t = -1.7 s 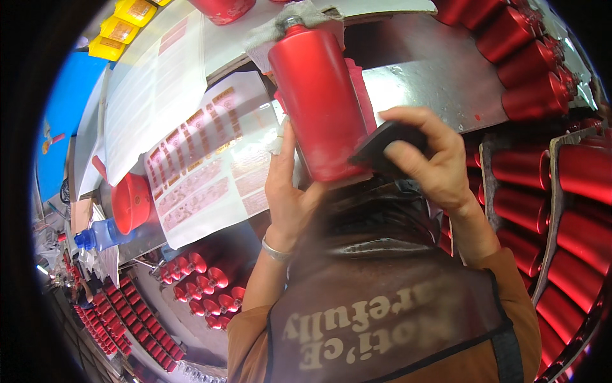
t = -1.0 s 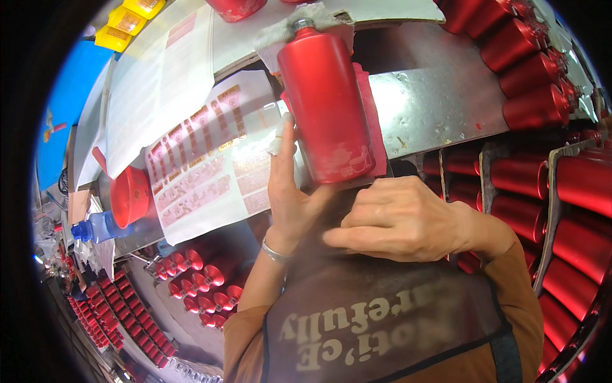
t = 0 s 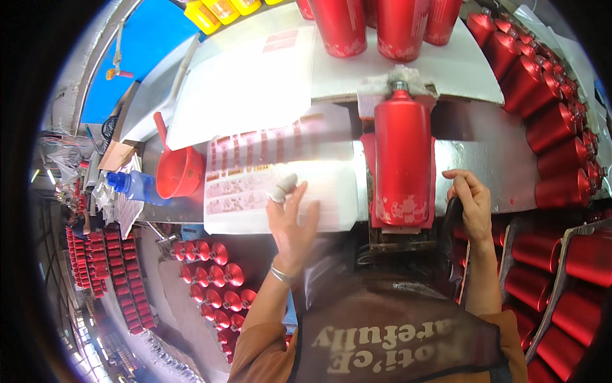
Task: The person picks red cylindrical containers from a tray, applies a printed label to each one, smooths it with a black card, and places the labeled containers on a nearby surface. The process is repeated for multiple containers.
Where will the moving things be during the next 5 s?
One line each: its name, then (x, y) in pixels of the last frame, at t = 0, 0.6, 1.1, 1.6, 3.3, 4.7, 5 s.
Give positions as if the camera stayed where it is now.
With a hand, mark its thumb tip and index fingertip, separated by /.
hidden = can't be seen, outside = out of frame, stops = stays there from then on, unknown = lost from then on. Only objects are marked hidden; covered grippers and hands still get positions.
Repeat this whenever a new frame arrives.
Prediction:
black card: (453, 213) (452, 205) (448, 199) (444, 206) (434, 208) stops
small text label: (281, 35) (281, 35) (289, 33) hidden (408, 130) (406, 141) (408, 142)
left hand: (312, 202)/(300, 180) (181, 159)/(179, 164) (279, 33)/(276, 25) (281, 79)/(282, 67) (382, 143)/(370, 121) (400, 156)/(401, 116) (402, 156)/(405, 115)
right hand: (455, 178)/(444, 177) (456, 173)/(448, 173) (452, 169)/(446, 169) (447, 175)/(444, 173) (426, 152)/(423, 139) (413, 167)/(422, 132) (413, 166)/(422, 132)

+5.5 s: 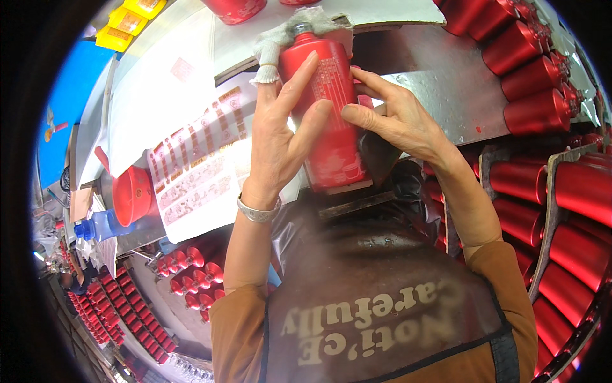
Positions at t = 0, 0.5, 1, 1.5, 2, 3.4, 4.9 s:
black card: (379, 156) (377, 159) (382, 142) (378, 149) (381, 152) (356, 161) (366, 29)
left hand: (325, 105)/(316, 58) (322, 108)/(312, 60) (306, 115)/(289, 67) (318, 116)/(304, 66) (316, 116)/(308, 66) (262, 118)/(234, 89) (292, 67)/(283, 33)
right hand: (340, 113)/(349, 71) (338, 115)/(348, 71) (357, 95)/(354, 53) (343, 107)/(333, 61) (341, 108)/(333, 62) (340, 142)/(320, 133) (371, 28)/(359, 23)

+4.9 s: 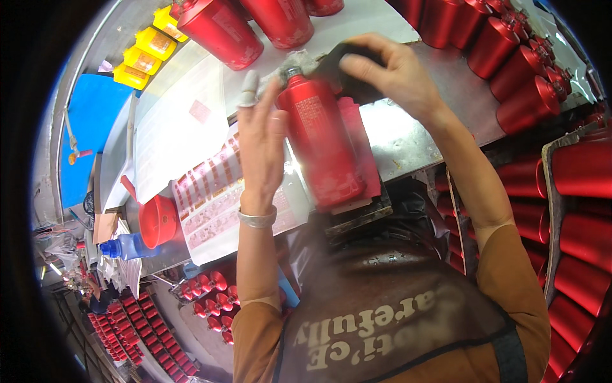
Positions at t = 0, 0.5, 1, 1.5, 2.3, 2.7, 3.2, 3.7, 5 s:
red bottle: (319, 140) (319, 140) (318, 154) outside outside outside outside outside hidden
red bottle: hidden hidden (441, 15) (441, 15) (441, 15) (440, 15) (456, 30) (331, 133) (323, 142)
black card: (342, 65) (329, 183) (390, 161) (409, 110) (453, 11) (443, 15) (471, 53) (388, 70) hidden
left hand: (285, 108)/(276, 78) (263, 83)/(266, 73) (292, 98)/(291, 104) outside outside outside (325, 99)/(313, 72) (334, 164)/(319, 113) (310, 166)/(275, 141)
right hand: (345, 63)/(337, 60) (319, 177)/(307, 162) (398, 159)/(388, 148) (418, 89)/(404, 84) outside outside (466, 15)/(471, 12) (323, 10)/(312, 5) (372, 160)/(365, 132)

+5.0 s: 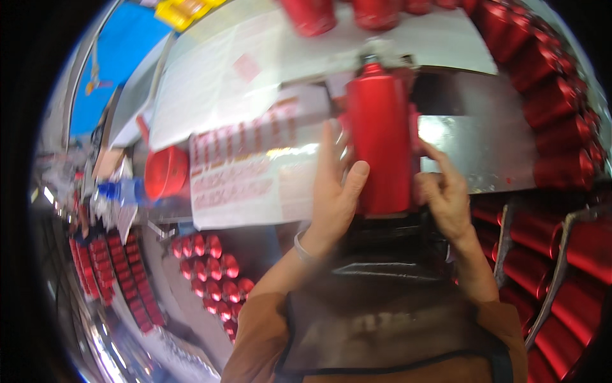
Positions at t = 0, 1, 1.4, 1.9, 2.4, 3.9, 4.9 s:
gold lettered label: hidden (292, 121) (289, 114) (286, 107) (279, 127) (384, 136) (382, 134)
left hand: (363, 164)/(327, 124) (204, 178)/(187, 171) (268, 111)/(260, 98) (272, 93)/(268, 88) (276, 129)/(297, 120) (383, 170)/(346, 102) (391, 163)/(385, 97)
right hand: (419, 175)/(419, 144) (440, 163)/(437, 151) (437, 169)/(436, 159) (437, 173)/(437, 162) (388, 224)/(374, 201) (401, 98)/(406, 71) (394, 145)/(412, 100)

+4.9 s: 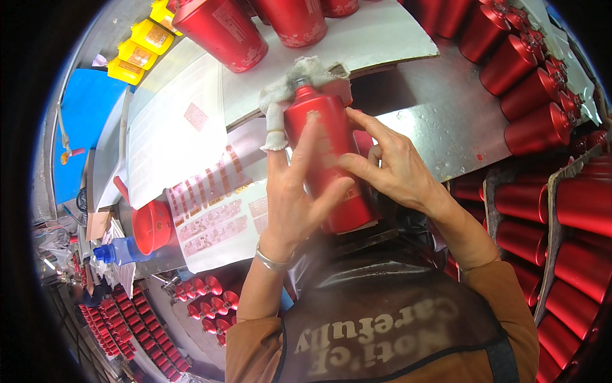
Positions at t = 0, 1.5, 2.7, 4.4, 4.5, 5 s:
black card: hidden hidden hidden (314, 94) (301, 82) (317, 138)
left hand: (343, 179)/(318, 118) (336, 165)/(310, 108) (327, 180)/(282, 136) (259, 108)/(290, 114) (230, 121)/(268, 120) (222, 198)/(234, 178)
right hand: (342, 161)/(353, 109) (349, 180)/(356, 127) (352, 172)/(352, 137) (319, 73)/(315, 55) (326, 109)/(317, 94) (318, 206)/(318, 200)

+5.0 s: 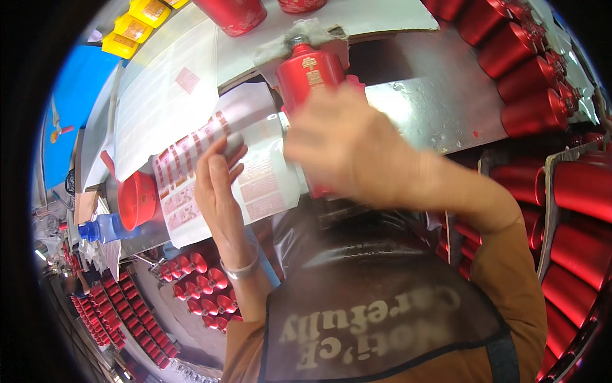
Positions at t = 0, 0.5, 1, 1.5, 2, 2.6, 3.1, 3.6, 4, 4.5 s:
red bottle: (318, 101) (318, 101) (320, 117) stops
black card: (313, 90) (326, 148) (377, 169) (320, 58) (379, 150) (405, 110) (394, 166) (446, 218) (469, 179) (456, 174)
floral strip label: (185, 214) (185, 214) (185, 214) (185, 214) (185, 214) (176, 232) (138, 270) (312, 202) (363, 160) (352, 157)
left hand: (208, 156)/(222, 140) (241, 155)/(247, 140) (305, 131)/(286, 106) (268, 155)/(264, 130) (177, 239)/(180, 242) (184, 239)/(192, 242) (161, 230)/(159, 232) (228, 198)/(229, 196) (308, 174)/(303, 182) (298, 169)/(283, 149)
right hand: (310, 160)/(310, 151) (351, 148)/(337, 135) (387, 171)/(379, 157) (324, 43)/(318, 25) (387, 143)/(375, 124) (413, 94)/(401, 78) (367, 92)/(345, 117) (394, 233)/(387, 224) (429, 153)/(433, 157) (418, 144)/(423, 148)

